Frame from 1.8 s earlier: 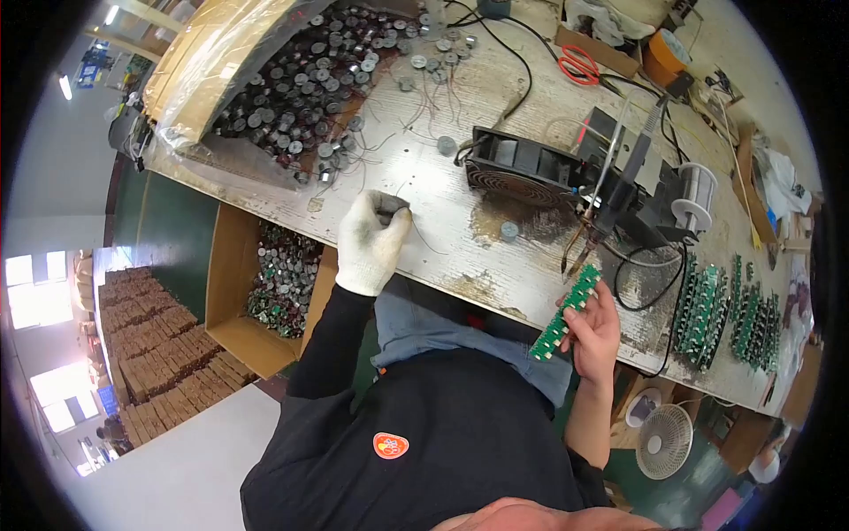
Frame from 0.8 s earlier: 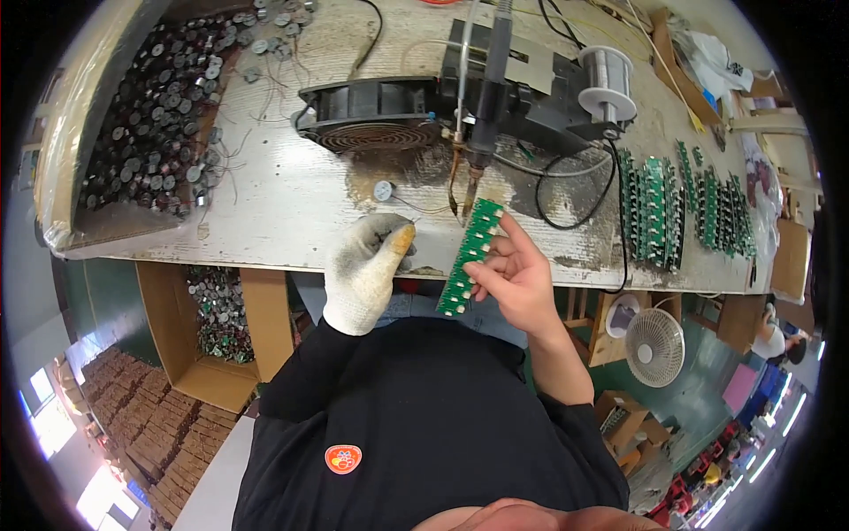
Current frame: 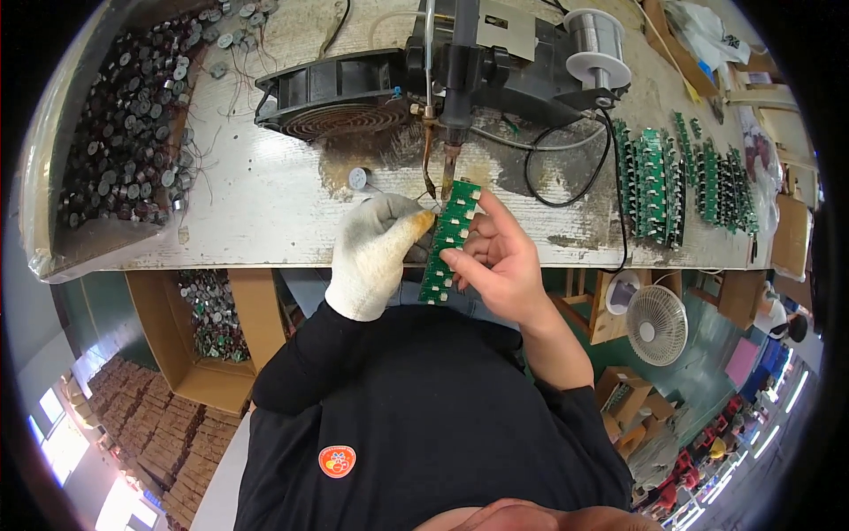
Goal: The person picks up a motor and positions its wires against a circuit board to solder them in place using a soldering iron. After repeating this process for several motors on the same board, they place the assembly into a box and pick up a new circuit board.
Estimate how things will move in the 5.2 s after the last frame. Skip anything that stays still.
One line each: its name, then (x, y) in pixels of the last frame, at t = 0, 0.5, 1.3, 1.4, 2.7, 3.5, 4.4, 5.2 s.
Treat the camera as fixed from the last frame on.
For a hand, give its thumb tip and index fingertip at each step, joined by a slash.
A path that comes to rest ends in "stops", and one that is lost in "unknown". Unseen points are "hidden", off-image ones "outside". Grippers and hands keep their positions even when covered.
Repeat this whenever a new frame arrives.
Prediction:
green circuit board strip: (450, 243) (449, 239) (447, 243) (447, 243) (462, 228) (461, 226) (451, 231) (451, 223)
left hand: (423, 214)/(425, 220) (421, 210)/(424, 215) (426, 219)/(428, 223) (427, 219)/(428, 223) (270, 110)/(259, 123) (294, 190)/(303, 180) (420, 227)/(425, 225) (425, 224)/(425, 230)
right hand: (451, 260)/(472, 191) (451, 256)/(474, 184) (449, 262)/(470, 194) (449, 263)/(471, 194) (464, 237)/(487, 179) (461, 248)/(489, 180) (451, 252)/(471, 179) (452, 246)/(476, 171)

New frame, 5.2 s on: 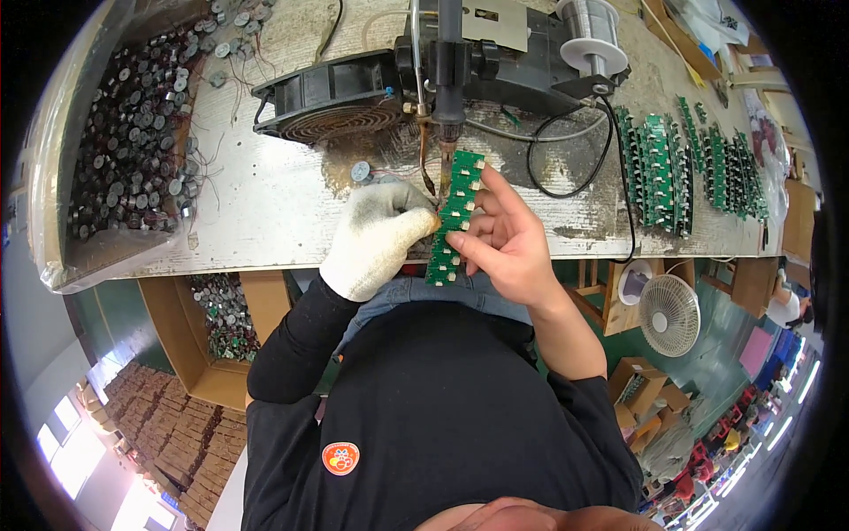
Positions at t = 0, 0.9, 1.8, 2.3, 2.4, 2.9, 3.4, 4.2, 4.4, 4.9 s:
green circuit board strip: (455, 218) (458, 216) (457, 222) (456, 222) (457, 222) (455, 224) (458, 221) (454, 224) (472, 210) (477, 196)
small round wired motor: (218, 80) (218, 80) (218, 80) (218, 80) (218, 80) (218, 80) (218, 80) (218, 80) (218, 80) (234, 118)
left hand: (428, 220)/(429, 226) (431, 216)/(432, 222) (429, 215)/(432, 222) (425, 207)/(433, 221) (423, 206)/(433, 220) (423, 210)/(432, 214) (424, 205)/(433, 216) (404, 218)/(405, 218) (357, 209)/(345, 189) (231, 92)/(231, 74)
right hand: (456, 241)/(478, 165) (457, 239)/(481, 161) (458, 246)/(480, 170) (457, 245)/(483, 168) (457, 245)/(483, 167) (456, 247)/(480, 171) (459, 246)/(484, 169) (457, 243)/(481, 172) (473, 227)/(494, 166) (475, 217)/(491, 155)

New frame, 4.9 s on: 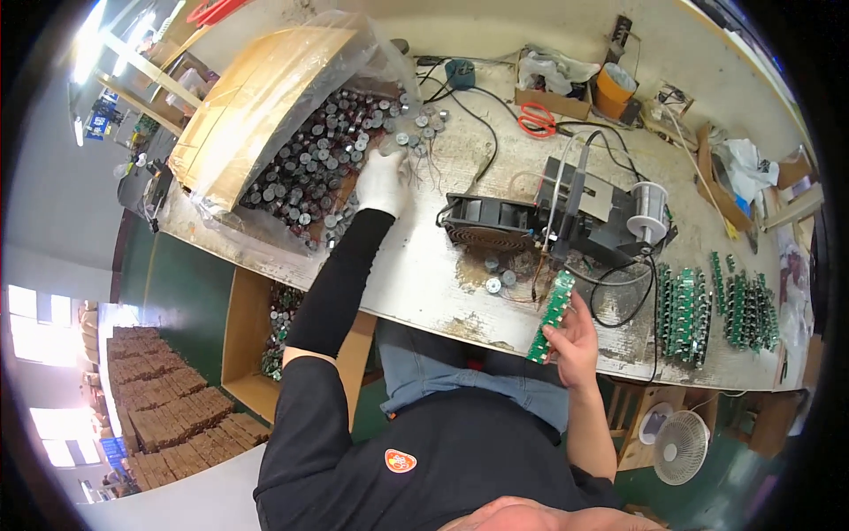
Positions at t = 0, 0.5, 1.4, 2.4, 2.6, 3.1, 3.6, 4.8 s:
green circuit board strip: (552, 316) (550, 318) (534, 322) (544, 312) (544, 312) (541, 316) (544, 317) (551, 304)
small round wired motor: (402, 197) (409, 238) (479, 293) hidden hidden hidden hidden (489, 289)
left hand: (398, 174)/(402, 160) (398, 227)/(398, 225) (500, 320)/(498, 323) (517, 315)/(518, 319) (516, 313)/(519, 318) (516, 311)/(518, 318) (515, 313)/(517, 318) (448, 150)/(438, 120)
right hand: (548, 329)/(568, 289) (547, 329)/(567, 291) (525, 351)/(552, 303) (530, 342)/(557, 302) (530, 342)/(557, 302) (528, 346)/(555, 306) (528, 347)/(556, 308) (539, 329)/(564, 297)

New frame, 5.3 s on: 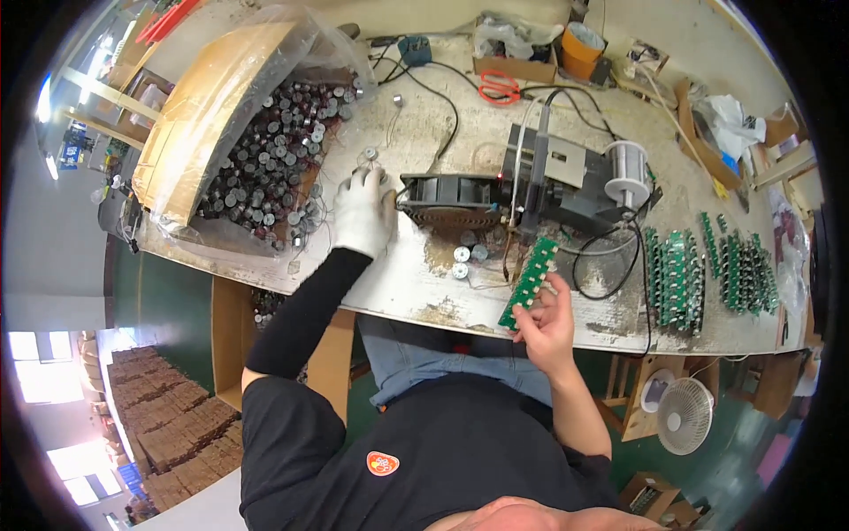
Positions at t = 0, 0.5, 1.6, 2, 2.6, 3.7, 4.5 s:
small round wired motor: hidden (375, 261) (409, 282) (426, 270) (449, 284) (455, 285) hidden
small round wired motor: (371, 154) (367, 201) stops
left hand: (389, 196)/(382, 174) (353, 214)/(343, 199) (380, 268)/(379, 262) (438, 287)/(439, 275) (487, 307)/(487, 303) (487, 309)/(488, 306) (487, 302)/(486, 299)

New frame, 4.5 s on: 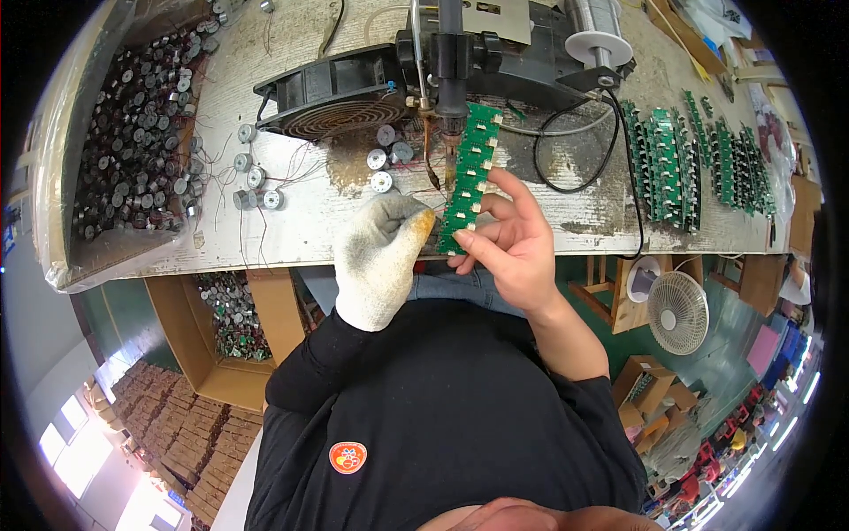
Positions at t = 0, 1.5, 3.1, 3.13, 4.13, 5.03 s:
green circuit board strip: (471, 178) (474, 173) (471, 154) (471, 156) hidden (482, 148)
small round wired motor: (377, 159) (377, 159) (395, 131) stops
small round wired motor: (381, 182) (381, 182) (391, 155) stops
small round wired motor: hidden (384, 205) (391, 177) stops
left hand: (422, 218)/(421, 212) (318, 194)/(314, 183) (419, 209)/(429, 211) (418, 210)/(429, 212) (428, 214)/(430, 213) (389, 237)/(380, 203)
right hand: (466, 239)/(484, 171) (470, 225)/(486, 166) stops

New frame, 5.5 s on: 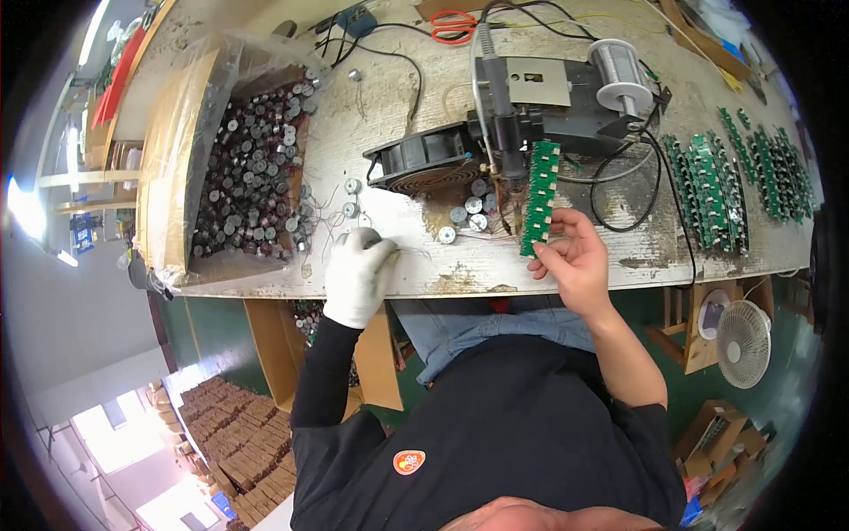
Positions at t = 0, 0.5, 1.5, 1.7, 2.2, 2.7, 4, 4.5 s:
green circuit board strip: (540, 198) (542, 196) (540, 197) (541, 193) (543, 185) (544, 192) (540, 193) (542, 223)
left hand: (388, 256)/(391, 246) (374, 238)/(375, 228) (502, 251)/(503, 251) (500, 250)/(501, 249) (497, 247)/(499, 247) (499, 253)/(498, 251) (503, 255)/(502, 252) (510, 294)/(505, 282)
right hand: (540, 248)/(548, 216) (541, 247)/(548, 214) (541, 249)/(545, 216) (543, 246)/(547, 212) (542, 241)/(548, 206) (542, 245)/(548, 212) (540, 245)/(546, 213) (549, 273)/(550, 239)

